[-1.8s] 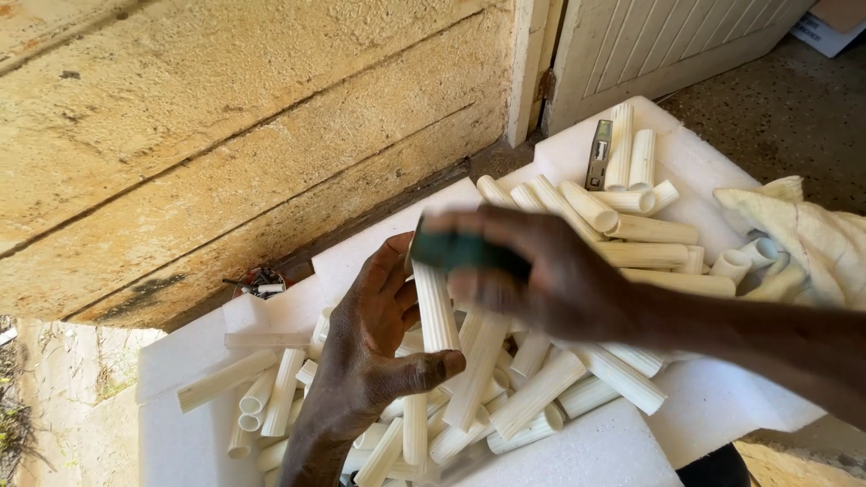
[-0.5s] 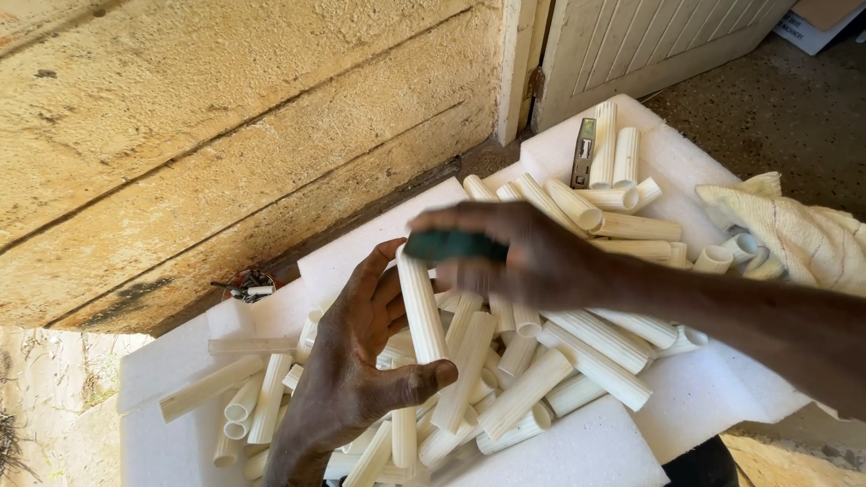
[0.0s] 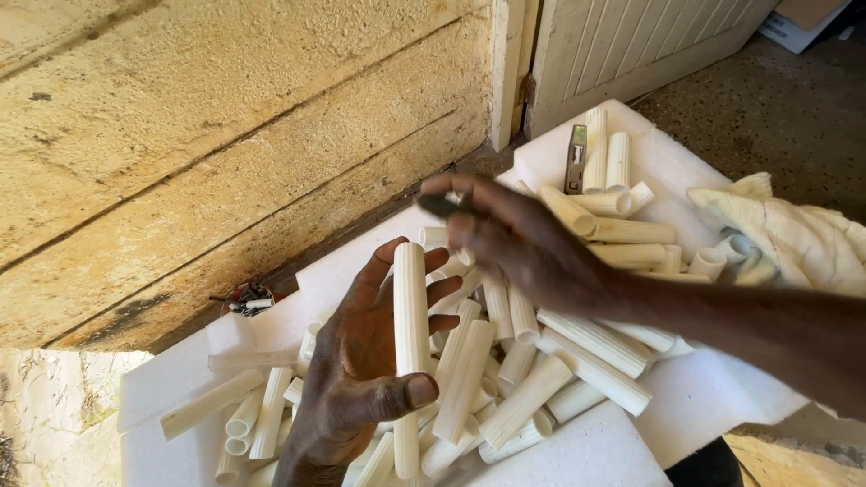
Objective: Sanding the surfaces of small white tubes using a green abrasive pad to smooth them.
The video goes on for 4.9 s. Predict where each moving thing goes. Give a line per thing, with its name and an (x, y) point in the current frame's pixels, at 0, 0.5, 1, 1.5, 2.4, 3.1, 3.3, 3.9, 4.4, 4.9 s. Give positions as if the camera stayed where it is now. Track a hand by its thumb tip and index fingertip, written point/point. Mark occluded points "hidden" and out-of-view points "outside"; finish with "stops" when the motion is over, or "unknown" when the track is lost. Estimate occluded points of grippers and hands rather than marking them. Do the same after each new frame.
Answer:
green abrasive pad: (444, 207) (443, 310) (445, 237) (454, 276) (452, 258) (445, 311) (445, 268) (439, 234) (446, 295) (450, 314)
ribbed white tube: (410, 311) (423, 323) (419, 321) (419, 312) (402, 307) (408, 299) (416, 305) (413, 300) (463, 342) (408, 303)
left hand: (424, 390)/(409, 242) (471, 376)/(416, 245) (432, 396)/(413, 248) (427, 385)/(430, 244) (422, 375)/(408, 239) (424, 376)/(404, 236) (426, 373)/(421, 231) (423, 375)/(416, 232) (504, 389)/(462, 277) (436, 378)/(414, 254)
right hand: (460, 234)/(423, 207) (440, 345)/(396, 285) (446, 269)/(404, 225) (446, 329)/(403, 242) (442, 305)/(397, 254) (438, 367)/(393, 284) (435, 303)/(399, 246) (460, 254)/(414, 224) (435, 340)/(405, 263) (444, 372)/(392, 270)

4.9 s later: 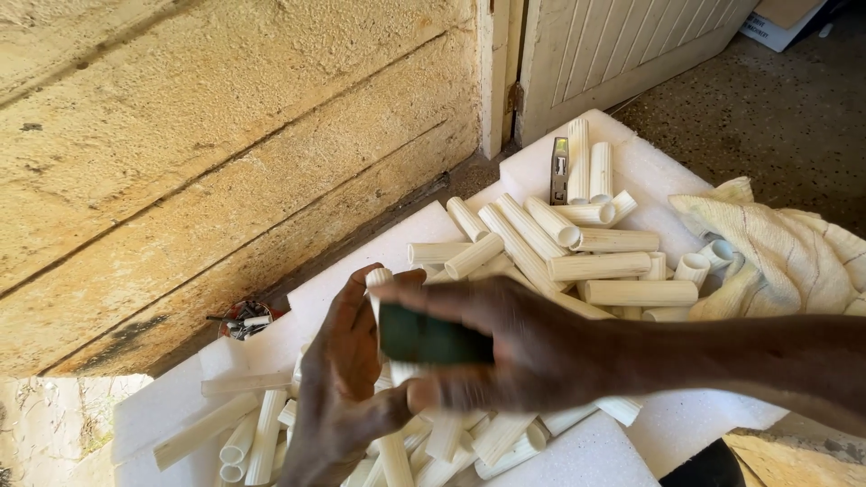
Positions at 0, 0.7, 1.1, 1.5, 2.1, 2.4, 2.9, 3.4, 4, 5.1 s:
green abrasive pad: (430, 337) (419, 244) (431, 330) (430, 322) (414, 235) (427, 376) (414, 266) (427, 301) (421, 295) (428, 270)
ribbed white tube: (390, 326) (385, 330) (403, 327) (404, 337) (405, 328) (392, 328) (386, 321) (409, 324) (393, 329) (52, 451)
left hand: (418, 403)/(396, 275) (393, 405)/(390, 257) (438, 390)/(407, 260) (444, 402)/(410, 271) (421, 401)/(404, 263) (389, 402)/(395, 268) (391, 386)/(403, 270) (430, 381)/(412, 260) (407, 388)/(406, 270) outside/(33, 404)
right hand: (424, 397)/(372, 294) (431, 257)/(397, 224) (421, 375)/(374, 303) (419, 369)/(379, 302) (430, 251)/(402, 236) (425, 421)/(371, 321) (418, 305)/(387, 239) (426, 335)/(388, 286) (413, 324)/(384, 269) (442, 296)/(418, 255)

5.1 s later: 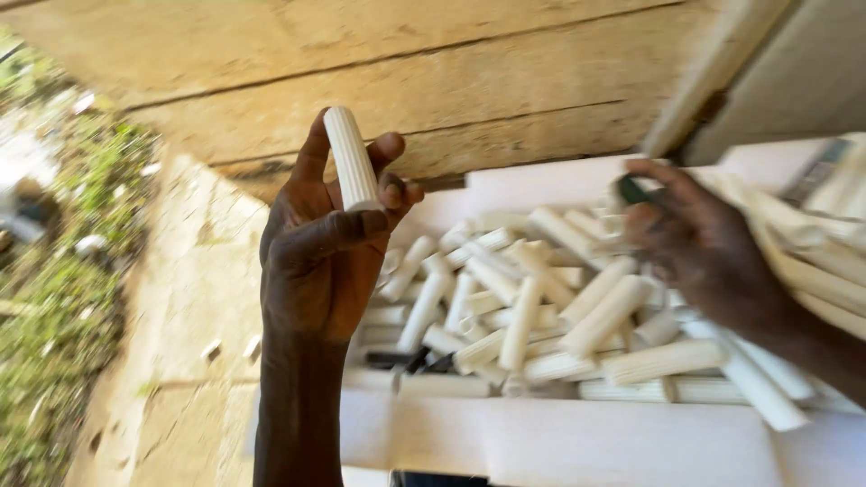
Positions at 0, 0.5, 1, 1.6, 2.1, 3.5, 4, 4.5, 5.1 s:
green abrasive pad: (633, 189) hidden hidden (678, 166) (675, 164) (620, 247) (665, 190) (679, 187) (670, 190)
ribbed white tube: (352, 160) (195, 449) hidden hidden hidden hidden hidden hidden hidden
ribbed white tube: (406, 268) (406, 268) (406, 268) (406, 268) (405, 252) (600, 204) (597, 221) (635, 209) (614, 208)
left hand: (381, 227)/(344, 121) (187, 444)/(185, 415) (268, 450)/(264, 436) (395, 287)/(397, 272) (420, 258)/(385, 268) (594, 172)/(584, 209) (594, 188)/(625, 171) (660, 260)/(660, 183) (634, 268)/(632, 179)

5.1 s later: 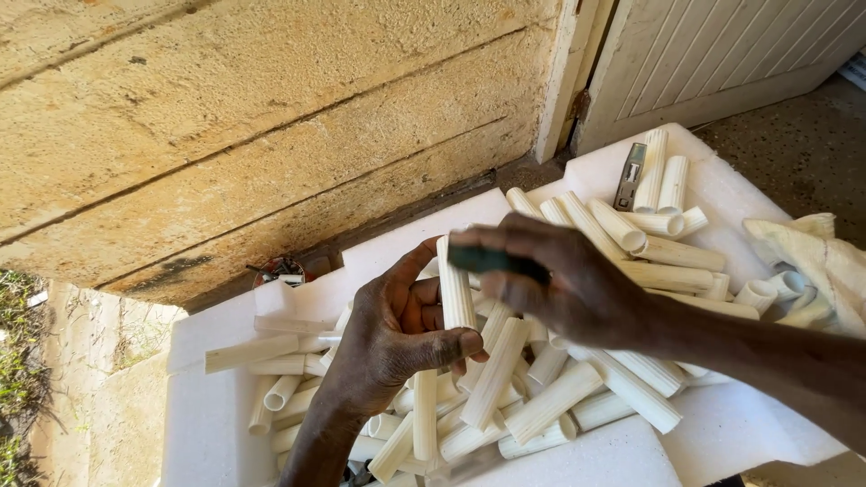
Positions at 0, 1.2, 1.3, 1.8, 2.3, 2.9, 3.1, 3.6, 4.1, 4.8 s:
green abrasive pad: (492, 261) (476, 343) (476, 308) (461, 276) (480, 266) (478, 261) (479, 263) (481, 309) (471, 318) (496, 222)
ribbed white tube: (456, 285) (446, 291) (447, 293) (452, 283) (453, 295) (440, 285) (439, 286) (439, 295) (447, 295) (444, 289)
left hand: (482, 344)/(471, 248) (473, 360)/(447, 245) (471, 356)/(459, 257) (475, 337)/(449, 228) (487, 347)/(478, 259) (475, 342)/(460, 247) (477, 336)/(456, 245) (464, 353)/(455, 244) (471, 362)/(448, 250) (467, 358)/(455, 239)
right hand: (488, 285)/(453, 243) (482, 389)/(438, 318) (476, 338)/(440, 284) (486, 302)/(441, 265) (476, 294)/(446, 252) (483, 287)/(450, 241) (485, 295)/(451, 250) (478, 355)/(443, 271) (470, 361)/(436, 309) (496, 249)/(474, 213)

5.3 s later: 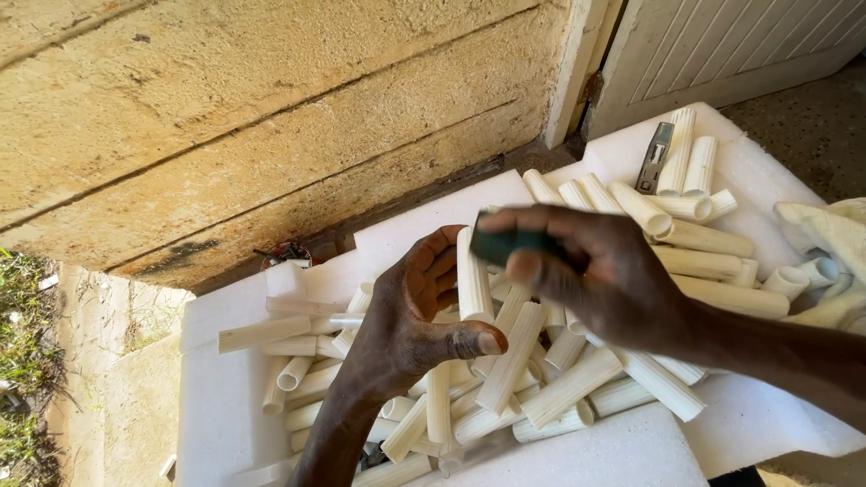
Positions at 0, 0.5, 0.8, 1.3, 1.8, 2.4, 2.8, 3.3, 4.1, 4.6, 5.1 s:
green abrasive pad: (511, 246) (513, 313) (514, 242) (502, 267) (514, 267) (525, 217) (508, 207) (519, 223) (507, 343) (506, 257) (494, 276)
ribbed white tube: (474, 276) (475, 288) (484, 290) (499, 294) (490, 288) (469, 269) (467, 268) (478, 287) (473, 291) (470, 298) (476, 291)
left hand: (501, 346)/(492, 234) (489, 364)/(459, 233) (525, 369)/(504, 246) (533, 345)/(513, 233) (516, 355)/(504, 237) (468, 327)/(489, 227) (498, 322)/(474, 225) (509, 352)/(495, 236) (507, 355)/(490, 262) (496, 364)/(492, 243) (513, 349)/(484, 243)
right hand: (519, 272)/(486, 235) (506, 347)/(468, 295) (514, 289)/(478, 232) (503, 285)/(470, 247) (504, 288)/(470, 242) (509, 262)/(490, 214) (517, 226)/(482, 194) (512, 246)/(476, 205) (504, 379)/(459, 319) (497, 292)/(466, 245) (498, 297)/(468, 267)

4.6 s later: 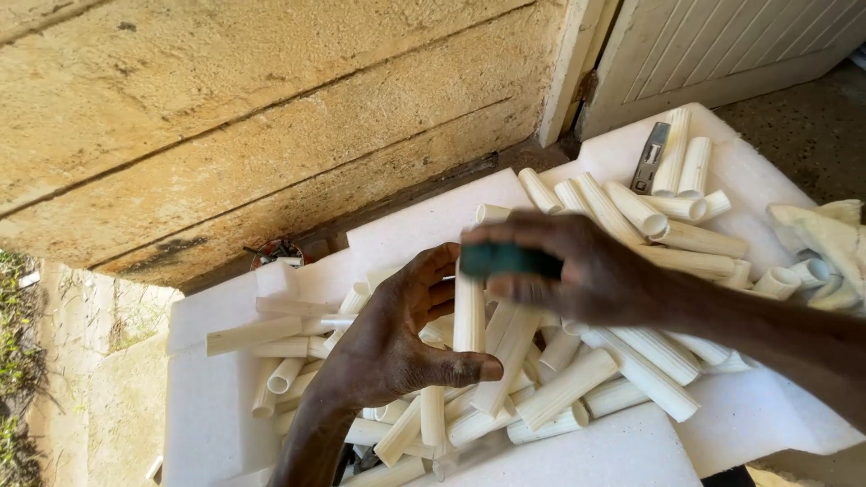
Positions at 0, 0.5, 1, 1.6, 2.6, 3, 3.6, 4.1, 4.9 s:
green abrasive pad: (506, 261) (493, 280) (501, 275) (515, 260) (507, 314) (506, 298) (515, 323) (522, 208) (516, 231)
ribbed white tube: (470, 303) (475, 296) (473, 272) (473, 272) (472, 292) (465, 283) (467, 286) (466, 288) outside
left hand: (496, 371)/(491, 247) (512, 355)/(483, 246) (509, 327)/(480, 229) (490, 338)/(498, 224) (493, 365)/(479, 243) (495, 347)/(455, 231) (504, 361)/(468, 235) (483, 361)/(481, 239) outside
right hand: (496, 296)/(464, 249) (498, 301)/(466, 271) (514, 305)/(471, 264) (504, 291)/(477, 231) (503, 361)/(460, 300) (499, 339)/(461, 280) (518, 372)/(466, 313) (512, 235)/(488, 197) (513, 261)/(495, 219)

